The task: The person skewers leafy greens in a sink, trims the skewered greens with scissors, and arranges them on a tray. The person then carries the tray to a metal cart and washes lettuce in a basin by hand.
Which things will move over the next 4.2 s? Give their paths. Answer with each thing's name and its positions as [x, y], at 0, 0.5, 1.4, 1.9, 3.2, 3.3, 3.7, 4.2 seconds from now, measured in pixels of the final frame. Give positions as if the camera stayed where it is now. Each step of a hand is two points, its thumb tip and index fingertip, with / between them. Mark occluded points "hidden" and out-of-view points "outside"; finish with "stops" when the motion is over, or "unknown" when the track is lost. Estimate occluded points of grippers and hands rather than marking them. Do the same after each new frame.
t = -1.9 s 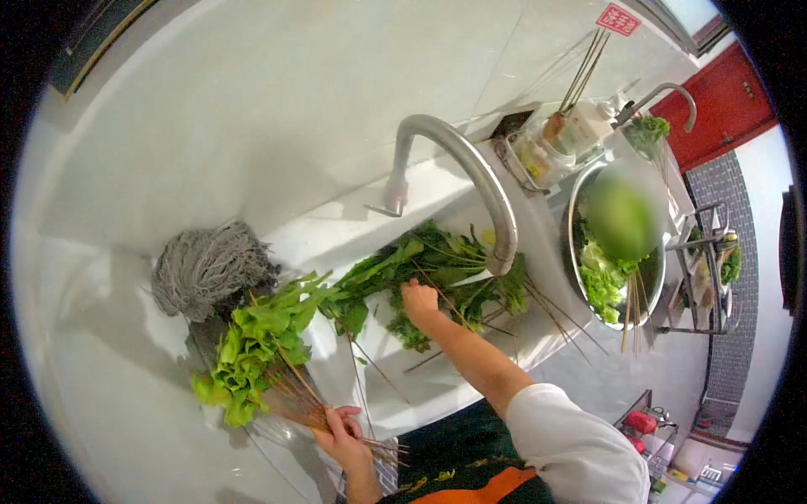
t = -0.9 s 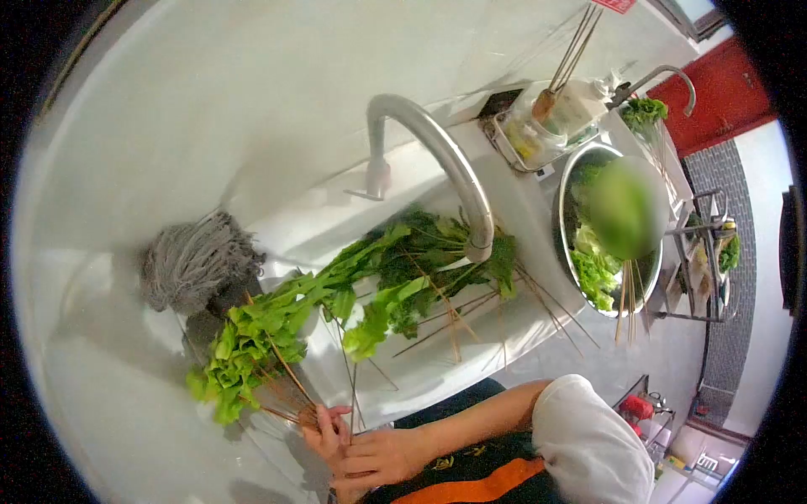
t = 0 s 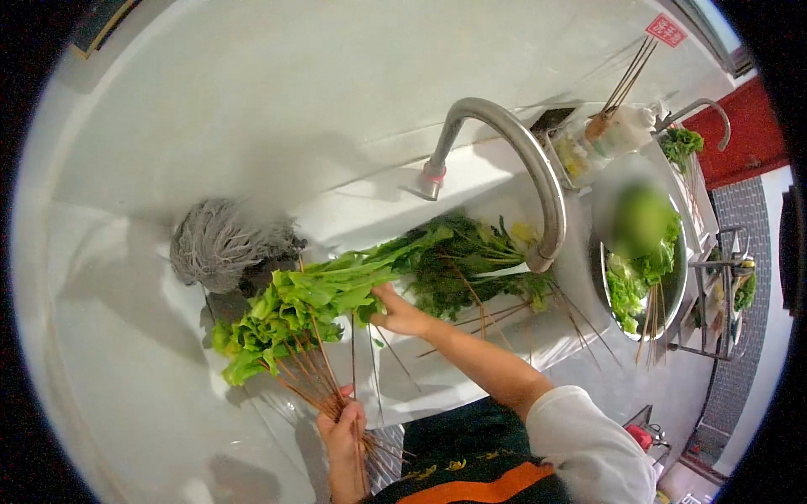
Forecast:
bunch of skewered leafy greens: [296, 328] [282, 329] [312, 335] [309, 339] [307, 330] [308, 329] [314, 329] [302, 333]
left hand: [352, 403]/[345, 389] [319, 409]/[324, 397] [358, 427]/[355, 417] unknown
right hand: [371, 320]/[367, 288] [400, 300]/[397, 293] [423, 260]/[425, 248] [417, 265]/[420, 253] [414, 264]/[417, 259] [417, 265]/[419, 259] [404, 295]/[407, 281] [433, 241]/[434, 234]

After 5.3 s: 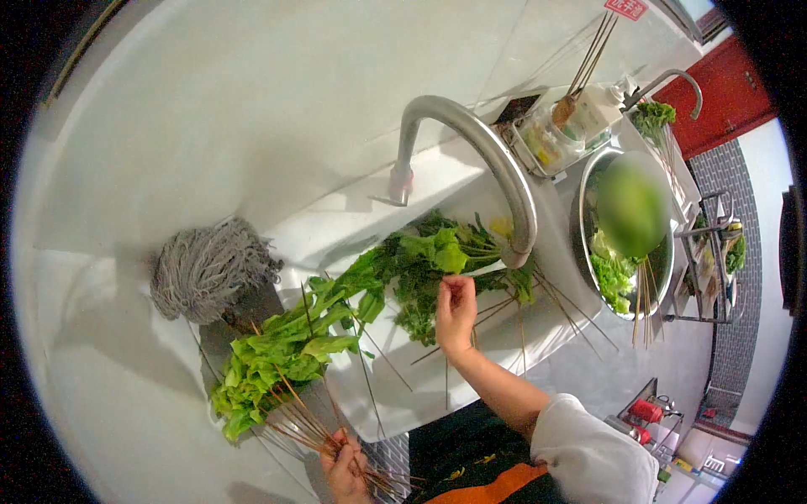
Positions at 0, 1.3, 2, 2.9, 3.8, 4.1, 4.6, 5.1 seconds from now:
bunch of skewered leafy greens: [282, 370] [276, 368] [282, 380] [278, 375] [331, 352] [336, 350] [333, 351] [300, 365]
left hand: [346, 456]/[343, 436] [336, 442]/[327, 430] [347, 450]/[336, 441] [341, 444]/[335, 439] [394, 413]/[394, 414] [400, 420]/[397, 421] [388, 420]/[385, 417] [351, 434]/[354, 420]
right hand: [443, 288]/[445, 283] [370, 260]/[372, 245] [427, 307]/[430, 301] [402, 315]/[403, 297] [389, 330]/[392, 328] [400, 283]/[399, 284] [430, 268]/[433, 263] [403, 238]/[405, 235]

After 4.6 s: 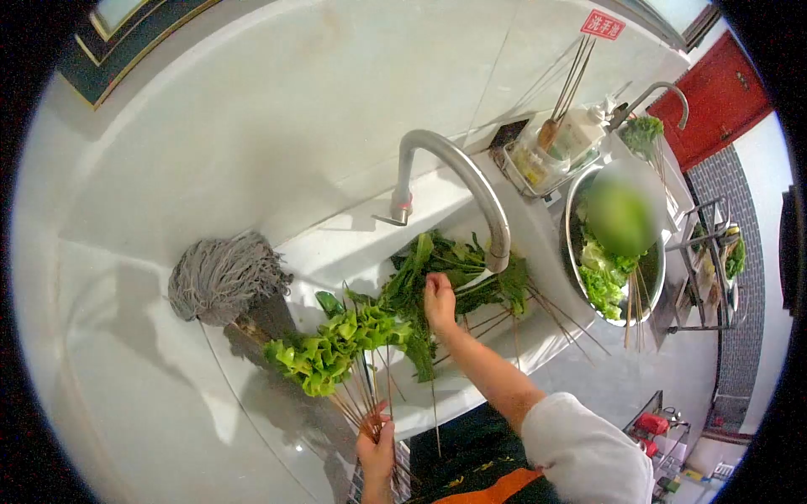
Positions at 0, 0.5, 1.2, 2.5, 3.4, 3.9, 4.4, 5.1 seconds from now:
bunch of skewered leafy greens: [338, 355] [307, 369] [298, 365] [315, 357] [315, 356] [321, 357] [322, 369] outside
left hand: [388, 421]/[385, 418] [353, 434]/[355, 422] [352, 443]/[349, 447] [364, 443]/[360, 450] [362, 441]/[358, 453] [362, 448]/[355, 433] [365, 450]/[365, 458] [497, 502]/[503, 498]
right hand: [429, 283]/[431, 278] [403, 255]/[405, 252] [373, 272]/[364, 281] [404, 279]/[387, 280] [390, 298]/[372, 294] [400, 306]/[387, 316] [388, 336]/[366, 325] [574, 460]/[534, 454]

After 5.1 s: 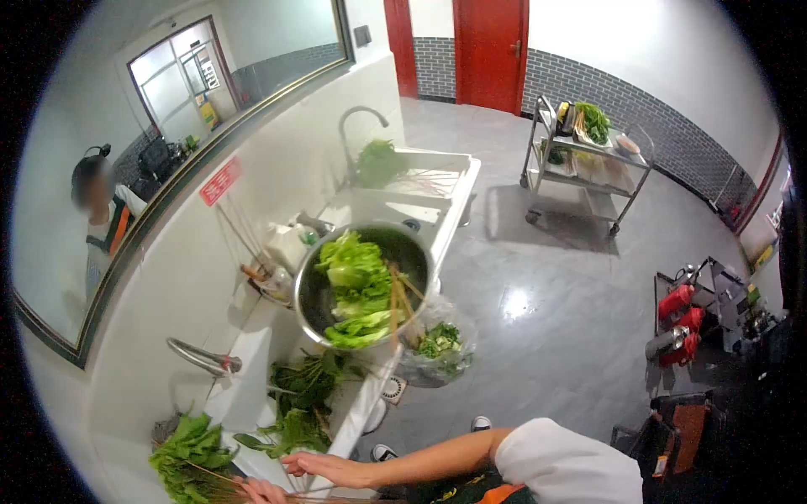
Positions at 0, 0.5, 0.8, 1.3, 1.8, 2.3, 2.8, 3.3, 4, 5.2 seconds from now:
bunch of skewered leafy greens: [195, 464] [234, 453] [229, 426] [266, 392] [251, 396] [286, 320] [331, 297] [336, 330] outside [421, 342]
scissors with red and yellow handles: hidden hidden hidden [383, 149] [383, 149] [382, 149] [377, 156] [401, 126] [485, 186] [459, 328]
left hand: [242, 485]/[246, 484] [257, 477]/[282, 491] [258, 459]/[256, 454] [290, 415]/[290, 399] [275, 418]/[265, 413] [342, 336]/[328, 345] [375, 312]/[368, 297] [380, 339]/[377, 330] outside [443, 365]/[440, 362]
right hand: [300, 463]/[285, 465] [323, 410]/[309, 420] [392, 336]/[365, 316] [448, 225]/[440, 221] [489, 213]/[482, 209] [396, 149]/[391, 146] [380, 156]/[374, 155] [405, 129]/[402, 123] [488, 187]/[475, 192] [460, 338]/[457, 322]

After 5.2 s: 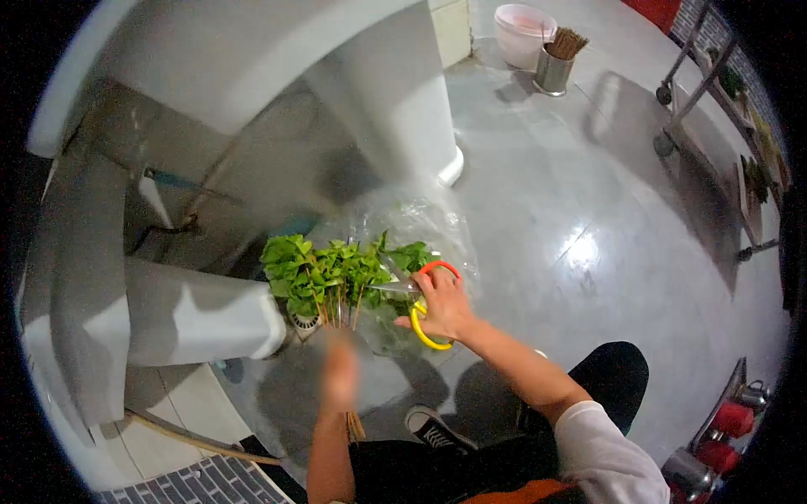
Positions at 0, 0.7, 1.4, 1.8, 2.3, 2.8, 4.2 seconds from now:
bunch of skewered leafy greens: [328, 280] [334, 285] [340, 290] [363, 291] [361, 298] [363, 299] [349, 298]
scissors with red and yellow handles: [417, 292] [413, 292] [427, 284] [420, 277] [412, 285] [418, 296] [395, 294]
left hand: [345, 353]/[347, 341] [347, 364]/[356, 351] [344, 361]/[348, 348] [345, 357]/[362, 366] [350, 359]/[362, 377] [337, 349]/[347, 372] [323, 361]/[321, 372]
right hand: [403, 321]/[419, 276] [399, 316]/[414, 280] [416, 303]/[429, 279] [424, 299]/[418, 264] [421, 295]/[413, 277] [420, 306]/[418, 289] [402, 298]/[403, 287]

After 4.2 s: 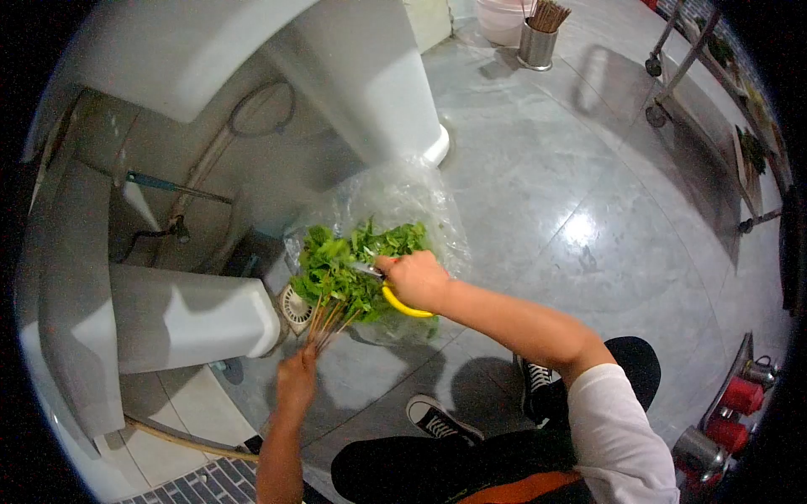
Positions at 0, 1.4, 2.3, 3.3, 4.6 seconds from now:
bunch of skewered leafy greens: [335, 283] [345, 309] [334, 299] [332, 278] [323, 266]
scissors with red and yellow handles: [382, 276] [393, 252] [410, 276] [399, 261] [387, 248]
left hand: [311, 350]/[312, 362] [287, 348]/[279, 353] [281, 334]/[275, 345] [283, 320]/[271, 351] [278, 310]/[280, 349]
right hand: [389, 279]/[389, 267] [407, 244]/[396, 239] [415, 294]/[414, 266] [408, 266]/[402, 250] [399, 252]/[391, 237]

